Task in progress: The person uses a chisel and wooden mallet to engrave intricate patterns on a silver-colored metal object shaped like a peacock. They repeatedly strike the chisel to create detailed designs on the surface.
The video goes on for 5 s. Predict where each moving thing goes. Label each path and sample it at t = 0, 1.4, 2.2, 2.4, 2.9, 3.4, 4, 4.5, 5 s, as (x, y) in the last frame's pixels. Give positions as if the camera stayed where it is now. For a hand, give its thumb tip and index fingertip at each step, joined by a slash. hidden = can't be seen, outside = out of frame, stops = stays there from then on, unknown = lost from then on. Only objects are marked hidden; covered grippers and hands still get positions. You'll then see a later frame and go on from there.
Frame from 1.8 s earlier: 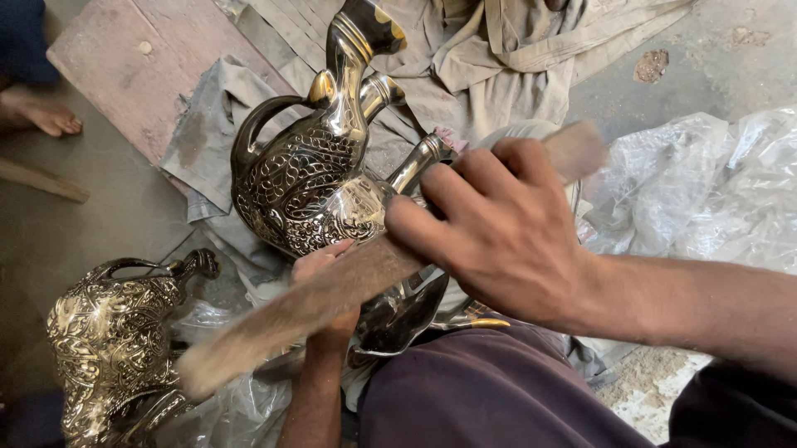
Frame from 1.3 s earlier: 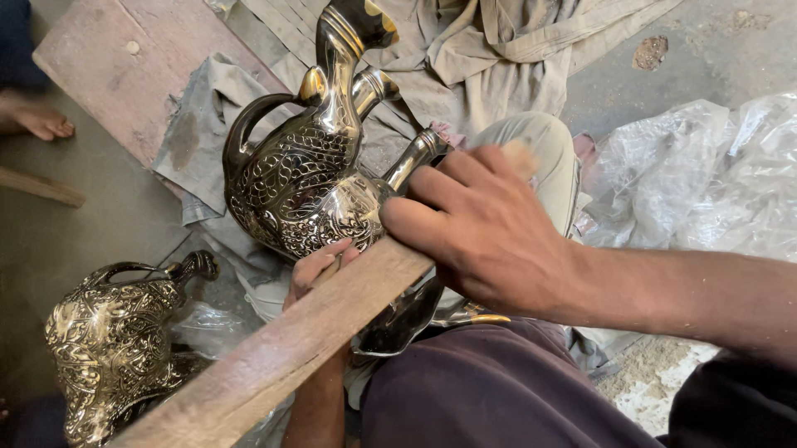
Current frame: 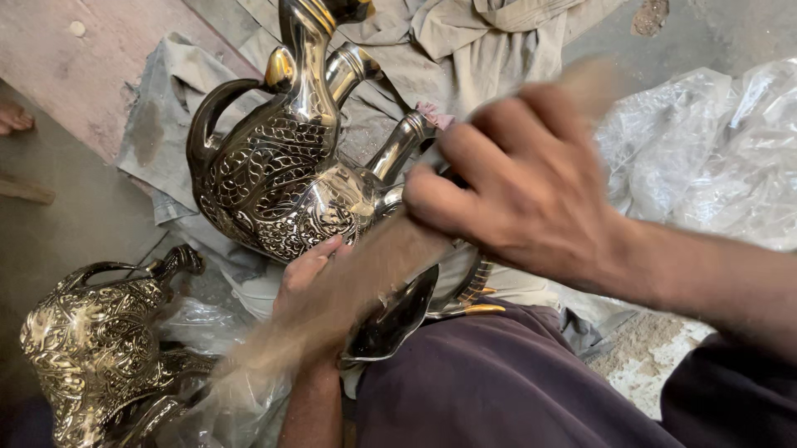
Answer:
wooden mallet stick: (417, 236) (512, 132) (481, 138) (483, 137) (509, 100) (464, 127) (450, 99) (436, 37) outside
small metal chisel: hidden (404, 115) (393, 115) (393, 113) (386, 115) (386, 113) (383, 109) (371, 102) (367, 107)
left hand: (341, 255)/(332, 261) (372, 145)/(378, 124) (365, 151)/(364, 127) (365, 150)/(361, 126) (361, 151)/(359, 130) (362, 147)/(359, 129) (364, 148)/(356, 127) (359, 137)/(357, 127) (357, 142)/(357, 137)
right hand: (416, 182)/(434, 171) (531, 226)/(542, 169) (524, 217)/(531, 157) (529, 211)/(534, 153) (532, 205)/(534, 149) (526, 193)/(529, 135) (531, 166)/(524, 105) (511, 118)/(505, 62) (514, 98)/(491, 44)

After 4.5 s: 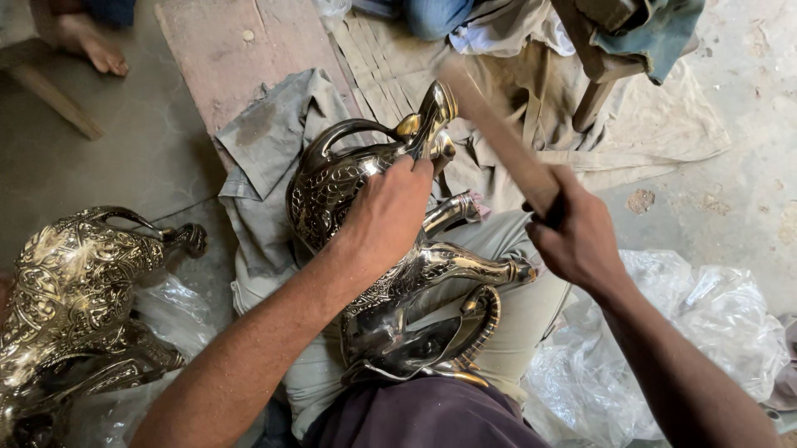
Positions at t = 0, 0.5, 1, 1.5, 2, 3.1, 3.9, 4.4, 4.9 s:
wooden mallet stick: (502, 141) (527, 103) (495, 142) (487, 137) (470, 122) (458, 134) (528, 175) (452, 149) (530, 183)
small metal chisel: (440, 163) (435, 165) (424, 171) (411, 168) (402, 181) (405, 194) (413, 196) (411, 192) (418, 201)
left hand: (420, 184)/(419, 176) (417, 187)/(415, 184) (417, 192)/(409, 186) (419, 196)/(403, 179) (420, 203)/(405, 189) (426, 207)/(408, 204) stops
right hand: (536, 217)/(544, 176) (544, 203)/(539, 161) (549, 178)/(545, 151) (541, 160)/(535, 139) (536, 165)/(529, 145) (557, 186)/(543, 161) (564, 183)/(553, 162) (559, 187)/(558, 178) (566, 189)/(564, 173)

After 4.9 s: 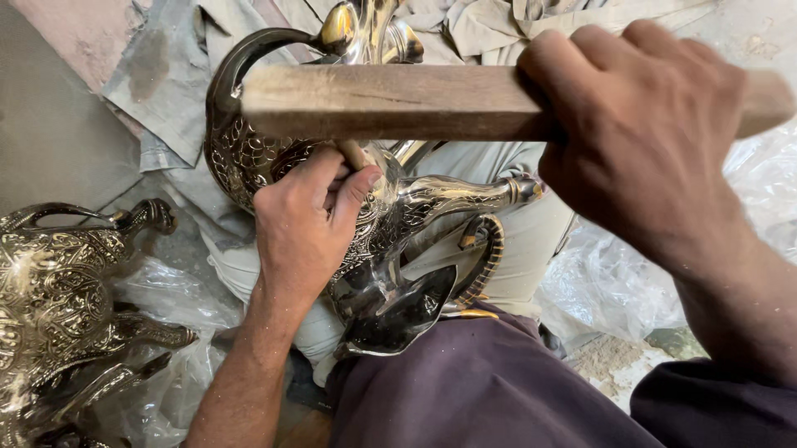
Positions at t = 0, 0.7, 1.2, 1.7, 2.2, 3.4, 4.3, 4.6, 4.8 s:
wooden mallet stick: (504, 103) (606, 78) (623, 107) (411, 52) (432, 28) (472, 38) (446, 48) (477, 46) (451, 56)
small metal chisel: (355, 157) (272, 186) (339, 136) (335, 125) (337, 114) (346, 110) (362, 117) (356, 108) (358, 122)
left hand: (375, 167)/(352, 163) (316, 185)/(301, 186) (373, 151)/(335, 113) (367, 147)/(332, 116) (364, 145)/(333, 118) (374, 147)/(338, 107) (378, 143)/(352, 119) (376, 142)/(348, 121) (381, 148)/(352, 129)
right hand: (557, 103)/(553, 82) (566, 173)/(591, 146) (559, 195)/(588, 173) (517, 63)/(501, 23) (521, 59)/(492, 21) (519, 84)/(499, 39) (542, 73)/(534, 51) (524, 79)/(509, 29) (524, 72)/(508, 46)

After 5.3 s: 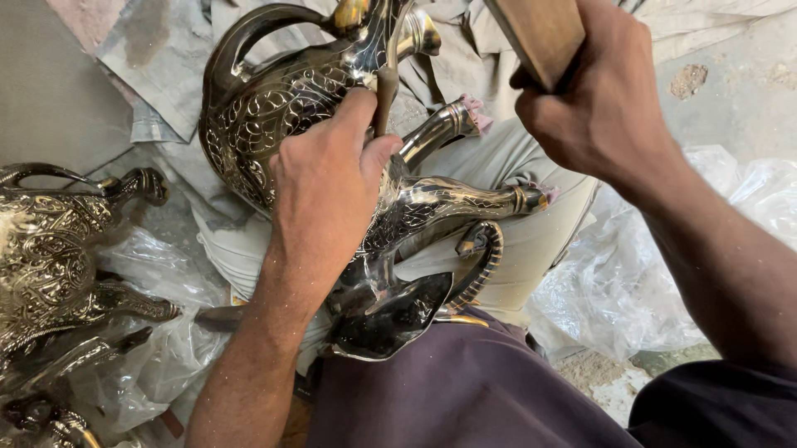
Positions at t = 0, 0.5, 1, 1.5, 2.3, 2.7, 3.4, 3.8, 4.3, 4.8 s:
wooden mallet stick: (542, 35) (472, 55) (551, 41) (483, 70) (635, 112) (668, 120) (449, 27) (501, 26) (541, 81) (462, 79)
small metal chisel: (384, 102) (386, 108) (388, 103) (393, 114) (194, 231) (310, 162) (347, 106) (354, 87) (301, 158) (303, 176)
left hand: (400, 140)/(371, 115) (400, 140)/(373, 117) (401, 144)/(374, 123) (406, 149)/(380, 129) (244, 214)/(212, 200) (346, 154)/(317, 131) (382, 128)/(343, 98) (378, 126)/(347, 83) (339, 158)/(311, 122) (339, 170)/(299, 159)
right hand: (556, 76)/(535, 50) (547, 79)/(526, 46) (551, 91)/(538, 58) (560, 97)/(547, 73) (565, 199)/(586, 180) (593, 199)/(657, 138) (562, 114)/(560, 14) (582, 76)/(557, 21) (549, 156)/(577, 105) (531, 163)/(549, 100)

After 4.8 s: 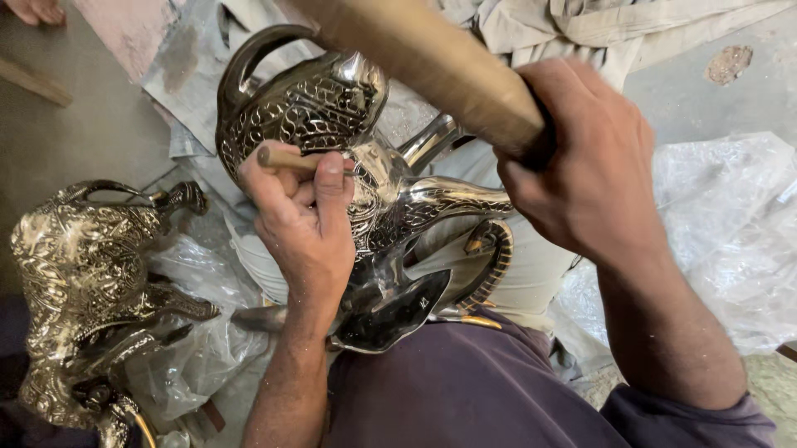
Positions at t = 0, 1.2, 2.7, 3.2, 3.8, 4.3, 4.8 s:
wooden mallet stick: (436, 65) (318, 48) (324, 96) (309, 67) (297, 40) outside outside
small metal chisel: (299, 162) (324, 151) (327, 164) (324, 161) (330, 158) (331, 160) (334, 163)
left hand: (331, 156)/(297, 147) (351, 158)/(328, 142) (350, 167)/(332, 145) (350, 166)/(328, 139) (355, 167)/(335, 149) (357, 167)/(335, 150) (360, 170)/(339, 157)
right hand: (511, 144)/(519, 78) (477, 83)/(468, 61) (462, 106)/(440, 68) (467, 98)/(440, 33) (458, 93)/(444, 60) (451, 94)/(440, 51) (471, 111)/(449, 67)

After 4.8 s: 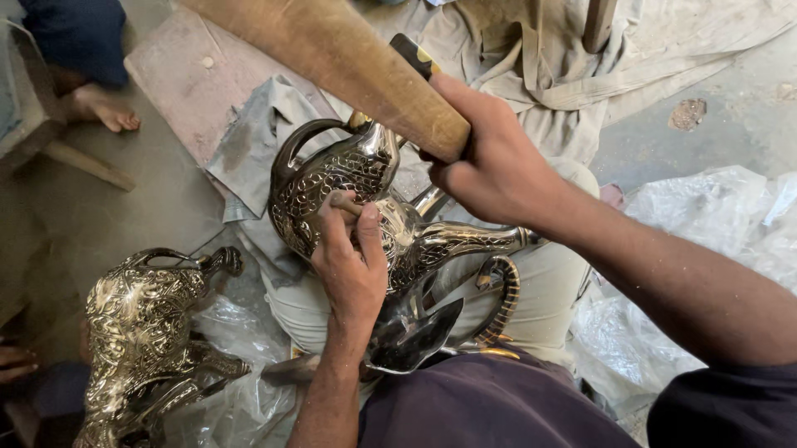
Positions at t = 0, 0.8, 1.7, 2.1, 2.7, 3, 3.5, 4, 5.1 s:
wooden mallet stick: (355, 68) (366, 160) (333, 146) (324, 122) (460, 119) (539, 150) (471, 169) (471, 160) (529, 145)
small metal chisel: (350, 208) (355, 210) (357, 211) (360, 212) (324, 199) (416, 191) (426, 191) (419, 189) (336, 176)
left hand: (371, 211)/(353, 203) (375, 211)/(356, 201) (379, 214)/(362, 206) (381, 213)/(366, 206) (357, 204)/(339, 191) (424, 210)/(416, 178) (431, 211)/(424, 185) (424, 211)/(419, 185) (375, 187)/(362, 171)
right hand: (451, 156)/(431, 127) (460, 154)/(439, 119) (459, 152)/(448, 129) (471, 153)/(460, 136) (495, 224)/(518, 197) (520, 246)/(551, 231) (526, 222)/(553, 203) (527, 209)/(545, 191) (539, 230)/(570, 219)

